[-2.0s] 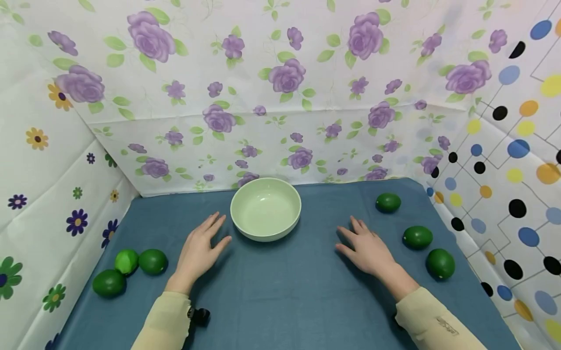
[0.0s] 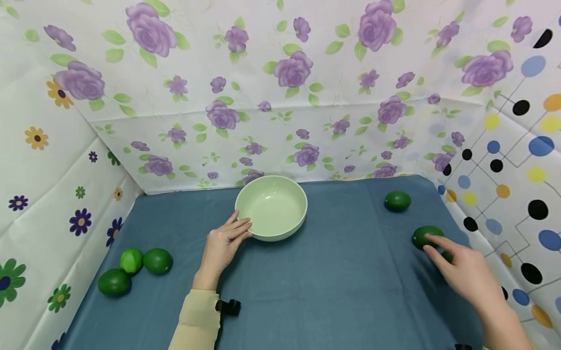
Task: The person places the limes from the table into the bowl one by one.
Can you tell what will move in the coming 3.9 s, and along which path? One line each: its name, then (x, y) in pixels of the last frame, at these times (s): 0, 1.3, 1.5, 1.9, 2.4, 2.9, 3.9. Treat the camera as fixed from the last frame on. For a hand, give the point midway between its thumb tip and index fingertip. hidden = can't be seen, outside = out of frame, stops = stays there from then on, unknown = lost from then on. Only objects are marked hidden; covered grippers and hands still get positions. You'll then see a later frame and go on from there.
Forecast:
right hand: (416, 239) (441, 253) (440, 254) (440, 253) (435, 253) (435, 252) (441, 253)

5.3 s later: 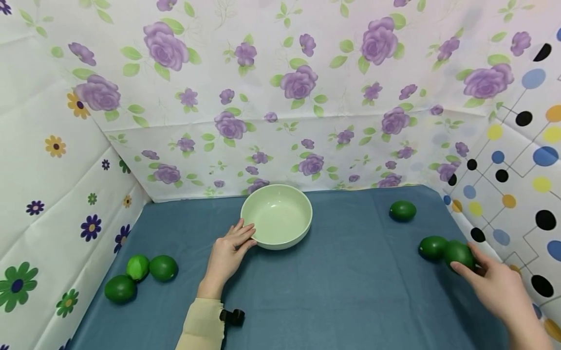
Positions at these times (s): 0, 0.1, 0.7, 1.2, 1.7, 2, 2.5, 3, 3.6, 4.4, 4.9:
dark green lime: (458, 256) (456, 250) (413, 231) (380, 231) (344, 228) (319, 224) (285, 220) (276, 217) (273, 214) (262, 214) (264, 212)
right hand: (452, 246) (450, 242) (405, 228) (372, 227) (338, 225) (313, 220) (279, 217) (271, 214) (268, 212) (259, 211) (262, 210)

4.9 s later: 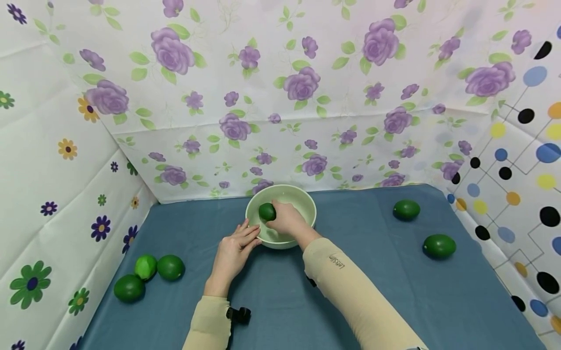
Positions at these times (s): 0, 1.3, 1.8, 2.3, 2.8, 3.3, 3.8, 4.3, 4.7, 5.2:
right hand: (266, 210) (285, 205) (317, 215) (346, 235) (363, 241) (380, 245) (394, 246) (403, 241) (415, 239) (425, 241)

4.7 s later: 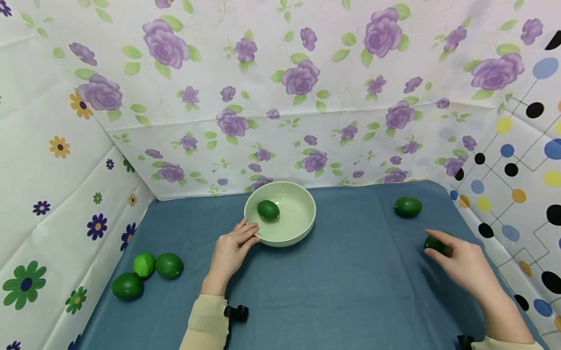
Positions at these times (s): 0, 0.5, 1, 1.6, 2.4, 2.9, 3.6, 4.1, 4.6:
right hand: (416, 238) (427, 239) (430, 238) stops

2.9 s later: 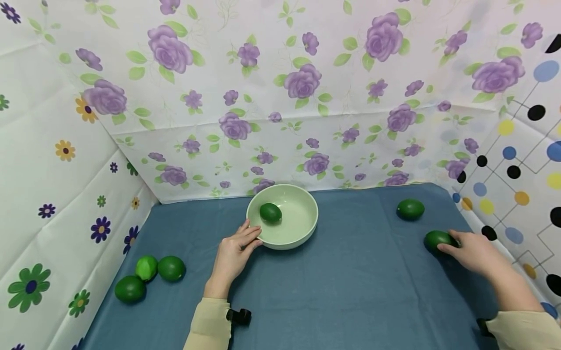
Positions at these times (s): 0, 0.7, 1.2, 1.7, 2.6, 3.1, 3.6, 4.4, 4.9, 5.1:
right hand: (435, 235) (432, 237) (432, 236) (432, 237) (431, 237) (433, 237) (432, 236) (429, 235) (425, 234) (422, 234)

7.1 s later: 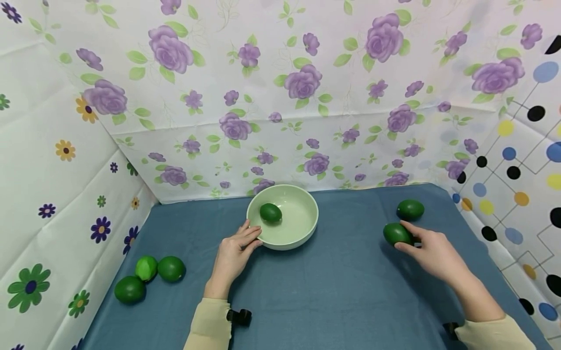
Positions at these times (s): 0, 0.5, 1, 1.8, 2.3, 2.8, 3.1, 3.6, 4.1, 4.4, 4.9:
dark green lime: (398, 234) (387, 234) (382, 234) (369, 231) (351, 227) (330, 224) (320, 224) (304, 217) (293, 212) stops
right hand: (389, 230) (378, 230) (374, 231) (362, 227) (345, 223) (324, 221) (316, 221) (300, 214) (287, 210) (286, 210) (285, 206)

